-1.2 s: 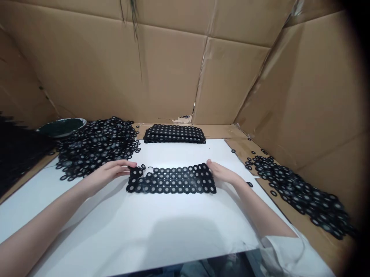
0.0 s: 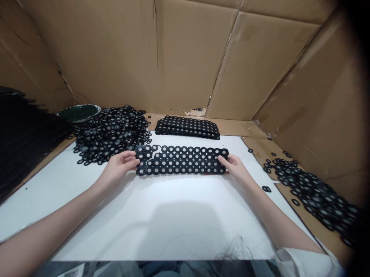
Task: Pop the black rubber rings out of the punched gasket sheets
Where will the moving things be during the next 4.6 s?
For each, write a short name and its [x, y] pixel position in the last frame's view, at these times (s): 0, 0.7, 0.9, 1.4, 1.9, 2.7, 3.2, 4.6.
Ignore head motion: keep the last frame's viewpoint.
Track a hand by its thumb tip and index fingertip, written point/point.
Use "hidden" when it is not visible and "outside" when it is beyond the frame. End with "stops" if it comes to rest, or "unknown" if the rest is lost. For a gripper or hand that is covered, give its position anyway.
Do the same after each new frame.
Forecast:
black gasket sheet filled with rings: [182, 160] [175, 158] [173, 158] [169, 157] [173, 158] [179, 171] [179, 172] [185, 174]
pink pen-shaped craft knife: hidden hidden hidden hidden hidden hidden [225, 167] [162, 159]
left hand: [142, 160]/[139, 156] [138, 155]/[133, 148] [136, 154]/[131, 147] [133, 153]/[129, 147] [135, 154]/[131, 149] [141, 161]/[140, 156] [141, 162]/[142, 161] [149, 173]/[151, 173]
right hand: [219, 156]/[217, 159] [220, 154]/[220, 162] [219, 153]/[219, 162] [219, 153]/[220, 162] [220, 153]/[222, 162] [220, 170]/[215, 170] [226, 167]/[228, 169] [152, 172]/[153, 173]

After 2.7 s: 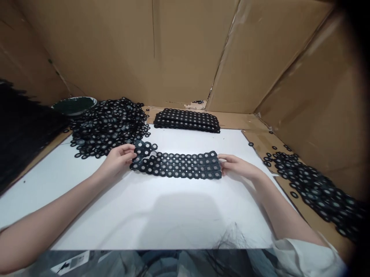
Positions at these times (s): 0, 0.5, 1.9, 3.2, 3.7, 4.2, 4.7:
black gasket sheet filled with rings: [178, 165] [178, 166] [182, 167] [177, 171] [171, 171] stops
pink pen-shaped craft knife: hidden [223, 161] [158, 152] [155, 164] [169, 170] [299, 158] [211, 150]
left hand: [139, 155]/[137, 150] [139, 156]/[139, 154] [146, 166]/[148, 167] [130, 152]/[132, 149] [142, 167]/[148, 167] [148, 175]/[148, 159] [140, 160]/[142, 158]
right hand: [219, 164]/[214, 164] [225, 161]/[227, 163] [150, 166]/[151, 167] [148, 182]/[147, 174] [162, 172]/[159, 171] [287, 150]/[290, 149] [210, 149]/[205, 152]

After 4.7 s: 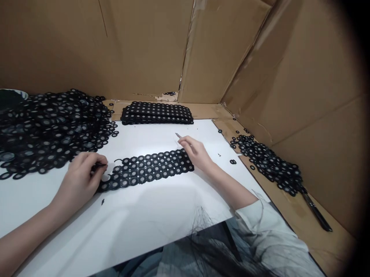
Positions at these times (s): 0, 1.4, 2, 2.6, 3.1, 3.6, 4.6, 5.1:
black gasket sheet filled with rings: [149, 169] [144, 167] [142, 167] [142, 166] [144, 165] [146, 166] [147, 169] [152, 162]
pink pen-shaped craft knife: [185, 143] [190, 155] [188, 154] [189, 155] [193, 160] [249, 135] [193, 154] [201, 148]
left hand: [106, 167]/[109, 164] [169, 174]/[162, 175] [168, 166]/[166, 171] [167, 172]/[167, 174] [173, 173]/[166, 177] [169, 193]/[168, 194] [101, 169]/[101, 162] [106, 165]/[100, 156]
right hand: [184, 143]/[180, 146] [187, 149]/[184, 160] [184, 155]/[183, 163] [185, 154]/[183, 164] [178, 166]/[183, 160] [245, 131]/[249, 129] [188, 156]/[189, 156] [193, 149]/[197, 150]

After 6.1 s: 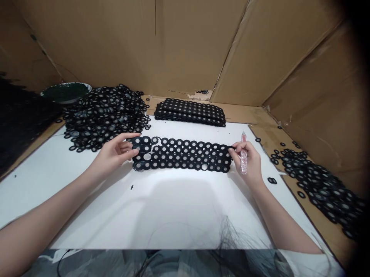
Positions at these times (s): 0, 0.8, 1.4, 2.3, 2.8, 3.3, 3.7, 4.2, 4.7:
black gasket sheet filled with rings: [182, 154] [185, 155] [187, 158] [188, 159] [189, 161] [192, 163] [190, 164] stops
pink pen-shaped craft knife: [244, 153] [247, 152] [241, 153] [173, 151] [172, 145] [173, 145] [172, 147] [171, 147] hidden
left hand: [140, 149]/[141, 136] [139, 149]/[142, 137] [140, 147]/[146, 142] [139, 147]/[143, 144] [150, 151]/[155, 147] [165, 153]/[164, 154] [163, 155]/[163, 156] [162, 156]/[160, 158] [160, 159]/[157, 161]
right hand: [230, 150]/[238, 153] [233, 149]/[239, 152] [230, 151]/[235, 153] [167, 157]/[164, 147] [166, 148]/[168, 149] [167, 149]/[167, 148] [165, 151]/[166, 151] [164, 153]/[164, 152] [162, 157]/[163, 161]

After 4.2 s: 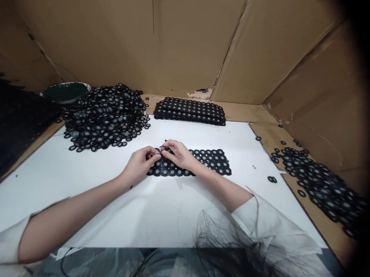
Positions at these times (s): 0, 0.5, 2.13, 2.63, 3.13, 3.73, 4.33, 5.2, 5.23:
pink pen-shaped craft knife: [169, 146] hidden [290, 154] [204, 150] [190, 161] [192, 162] [192, 165] [184, 169] [185, 169]
left hand: [161, 155]/[159, 157] [159, 158]/[156, 161] [154, 157]/[152, 152] [157, 151]/[158, 150] [161, 156]/[156, 151] [162, 163]/[158, 156] [161, 163]/[158, 156] [164, 166]/[161, 158] [165, 167]/[161, 158]
right hand: [163, 153]/[163, 151] [161, 156]/[162, 160] [286, 149]/[285, 150] [197, 141]/[183, 152] [177, 159]/[177, 158] [178, 156]/[179, 157] [177, 159]/[180, 160] [174, 164]/[176, 162] [174, 163]/[176, 161]

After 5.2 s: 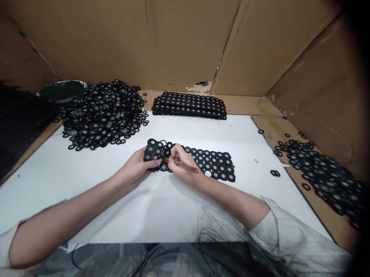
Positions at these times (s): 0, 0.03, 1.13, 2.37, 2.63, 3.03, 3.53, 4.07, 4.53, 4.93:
pink pen-shaped craft knife: [182, 165] [184, 165] [288, 142] [169, 150] [171, 150] [171, 151] [163, 154] [168, 152] [169, 154] [170, 151]
left hand: [162, 162]/[159, 155] [163, 164]/[159, 155] [151, 149]/[154, 151] [142, 147]/[143, 150] [143, 148]/[145, 148] [142, 148]/[144, 149] [145, 149]/[145, 153] [145, 157]/[145, 146] [144, 154]/[142, 145] [145, 156]/[145, 150]
right hand: [172, 160]/[174, 158] [172, 159]/[175, 157] [284, 138]/[288, 136] [155, 144]/[157, 151] [155, 146]/[159, 152] [155, 143]/[158, 151] [152, 146]/[154, 152] [152, 152]/[158, 156] stops

